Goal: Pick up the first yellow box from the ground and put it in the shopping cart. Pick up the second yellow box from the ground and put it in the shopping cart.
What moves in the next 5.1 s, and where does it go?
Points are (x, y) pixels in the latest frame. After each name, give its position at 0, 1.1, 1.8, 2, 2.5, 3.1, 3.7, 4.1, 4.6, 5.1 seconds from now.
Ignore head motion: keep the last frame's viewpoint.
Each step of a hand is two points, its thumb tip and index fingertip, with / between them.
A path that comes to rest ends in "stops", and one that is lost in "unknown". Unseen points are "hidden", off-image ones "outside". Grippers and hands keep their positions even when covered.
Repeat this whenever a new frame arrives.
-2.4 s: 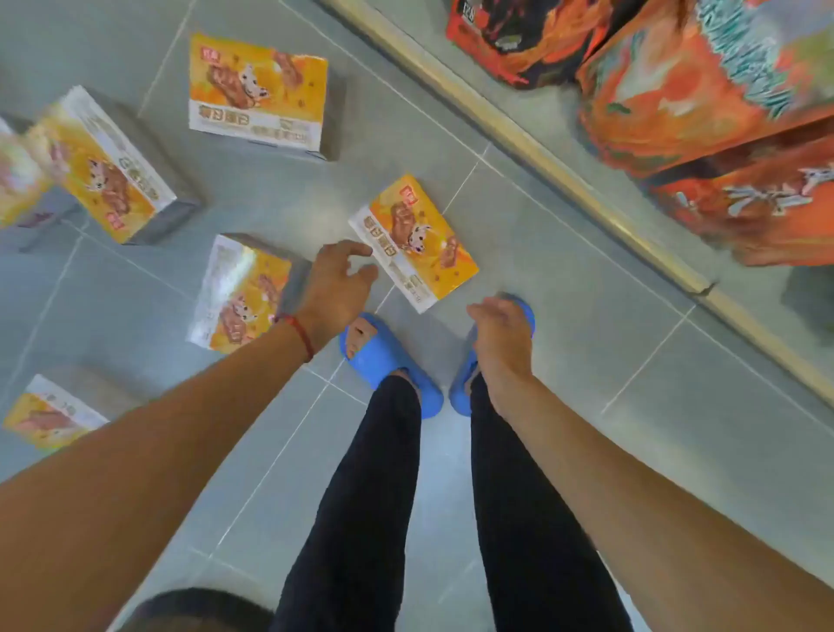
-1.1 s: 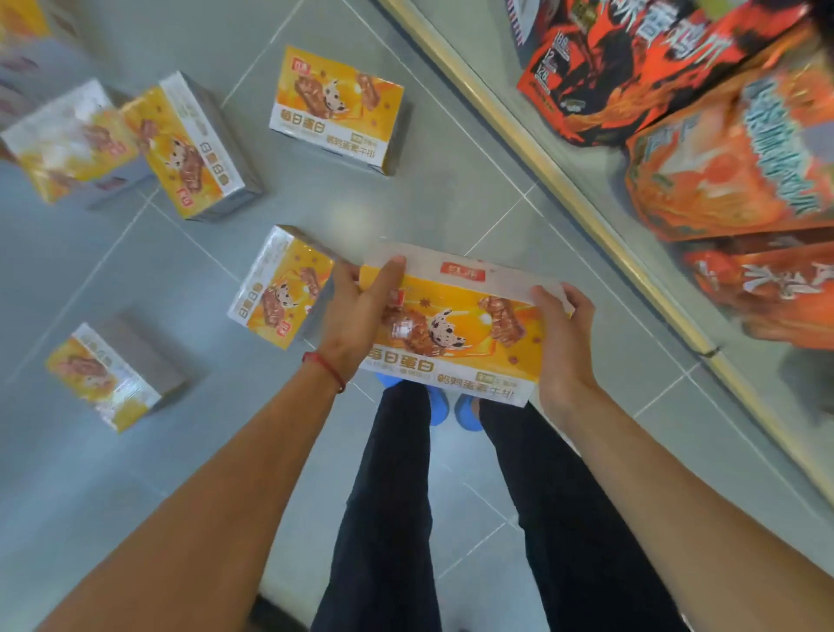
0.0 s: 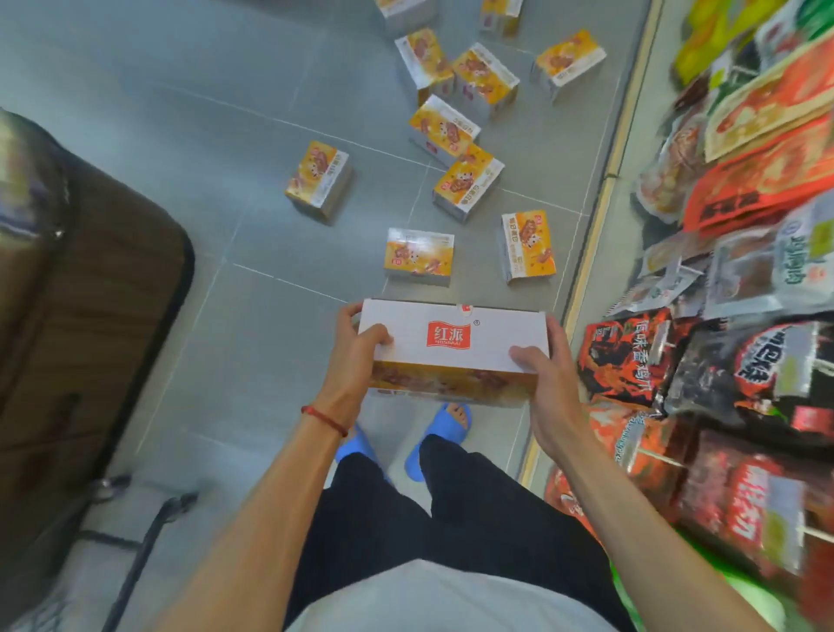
yellow and white snack box: (451, 349) outside outside outside outside outside outside outside stops
left hand: (392, 338)/(376, 309) outside outside outside outside outside outside outside outside outside
right hand: (511, 354)/(523, 315) outside outside outside outside outside outside outside outside outside

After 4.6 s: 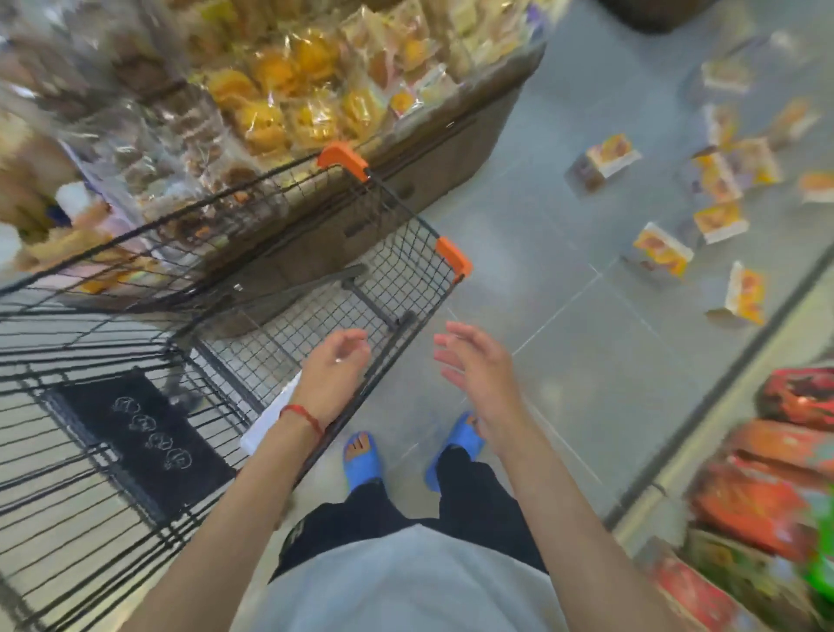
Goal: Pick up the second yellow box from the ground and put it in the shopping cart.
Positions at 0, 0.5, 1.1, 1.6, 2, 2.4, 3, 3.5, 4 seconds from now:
left hand: (364, 349)/(369, 335) (669, 338)/(668, 330) outside outside (828, 180)/(822, 182) (731, 219)/(722, 224) (657, 249)/(637, 241) (670, 239)/(661, 234) (680, 227)/(665, 226)
right hand: (444, 343)/(440, 330) (736, 364)/(731, 354) outside outside outside (767, 250)/(766, 246) (681, 276)/(682, 279) (694, 261)/(691, 269) (700, 253)/(699, 260)

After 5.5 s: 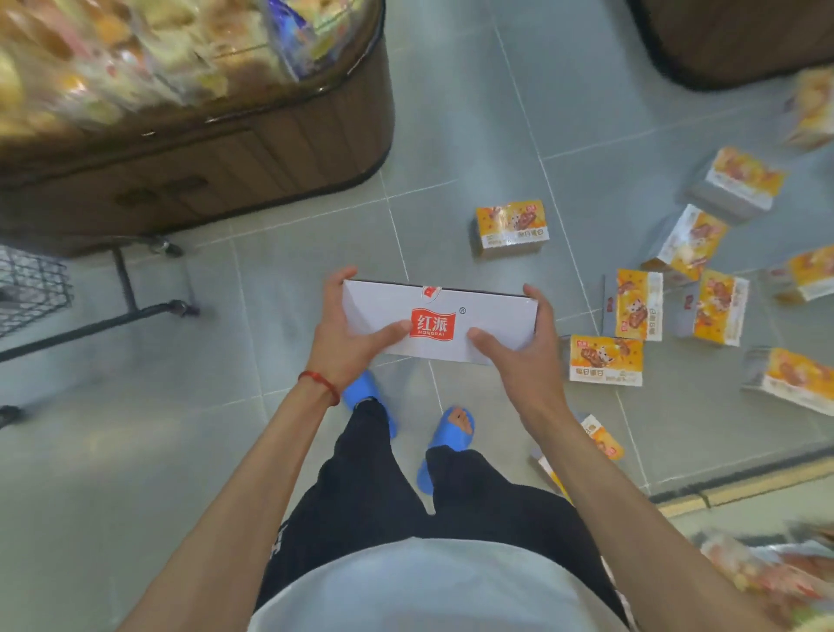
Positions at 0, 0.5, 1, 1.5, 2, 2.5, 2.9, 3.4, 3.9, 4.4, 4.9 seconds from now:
yellow and white snack box: (439, 322) (157, 418) outside outside outside outside outside outside outside outside outside
left hand: (410, 327)/(360, 273) (122, 452)/(26, 421) outside outside outside outside outside outside outside outside outside
right hand: (474, 331)/(523, 286) (189, 443)/(215, 334) outside outside outside outside outside outside outside outside outside

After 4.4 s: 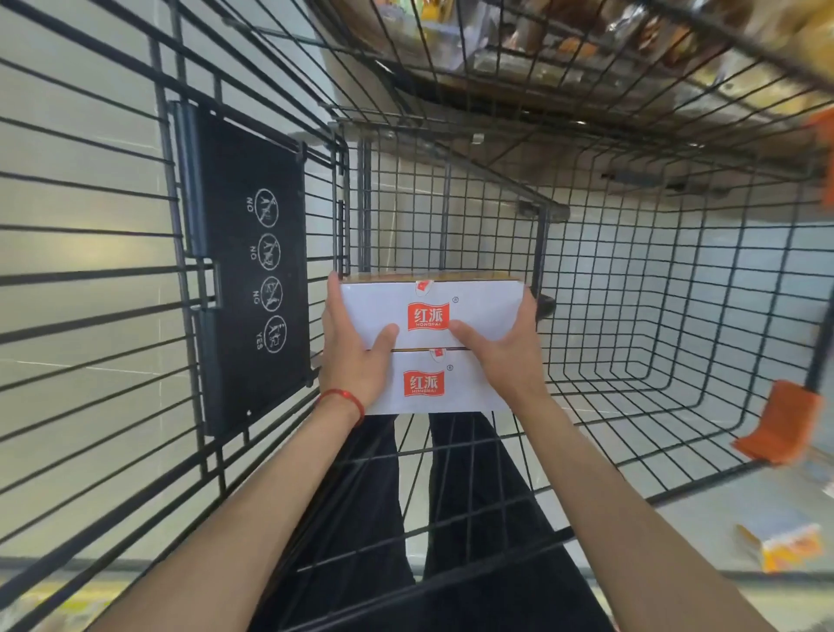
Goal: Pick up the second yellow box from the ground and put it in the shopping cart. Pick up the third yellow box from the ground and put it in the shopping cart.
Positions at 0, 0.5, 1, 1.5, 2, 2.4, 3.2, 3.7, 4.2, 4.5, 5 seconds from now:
yellow and white snack box: (431, 310) (421, 296) stops
left hand: (389, 325)/(330, 270) (482, 350)/(435, 292) outside outside outside outside outside outside outside outside outside/(827, 332)
right hand: (454, 323)/(503, 289) (576, 369)/(578, 339) outside outside outside outside outside outside outside outside outside

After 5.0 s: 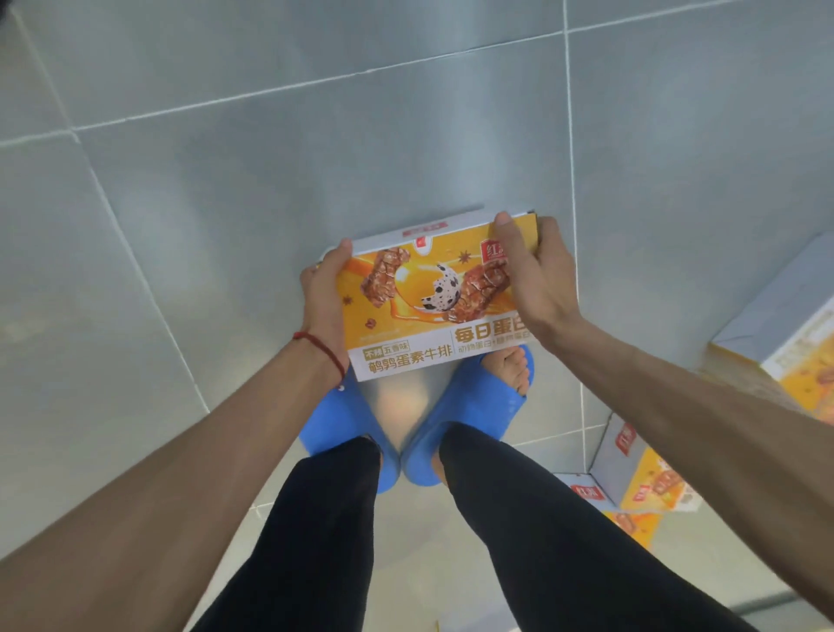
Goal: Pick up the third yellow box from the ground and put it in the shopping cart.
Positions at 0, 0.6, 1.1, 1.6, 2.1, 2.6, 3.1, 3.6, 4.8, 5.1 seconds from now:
yellow and white snack box: (437, 293) (273, 567) hidden hidden hidden hidden hidden hidden hidden hidden

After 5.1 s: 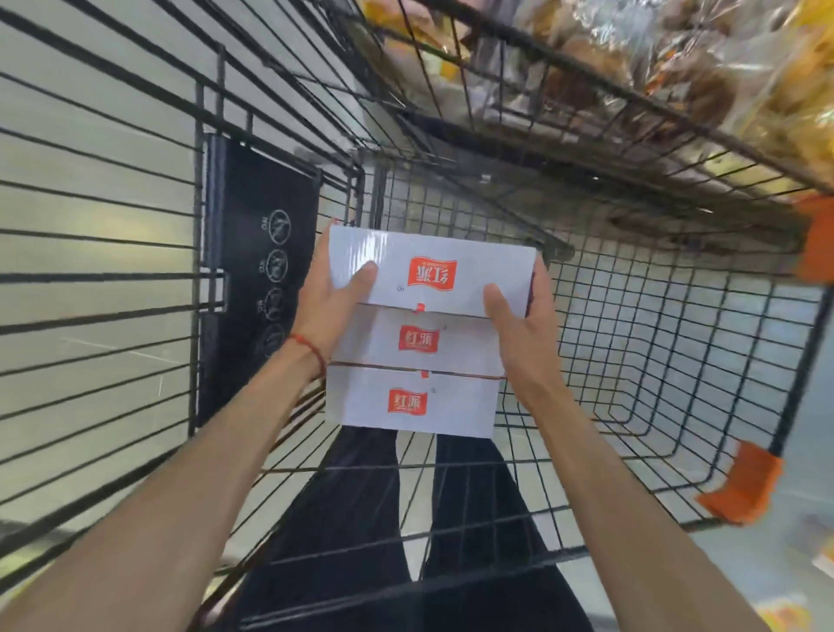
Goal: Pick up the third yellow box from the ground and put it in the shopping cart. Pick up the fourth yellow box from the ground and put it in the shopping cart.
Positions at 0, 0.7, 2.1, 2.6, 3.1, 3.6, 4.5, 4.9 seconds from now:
left hand: (375, 267)/(344, 230) (374, 280)/(356, 251) outside outside outside outside outside outside/(819, 619)
right hand: (489, 287)/(516, 256) (481, 300)/(494, 278) outside outside outside outside outside outside

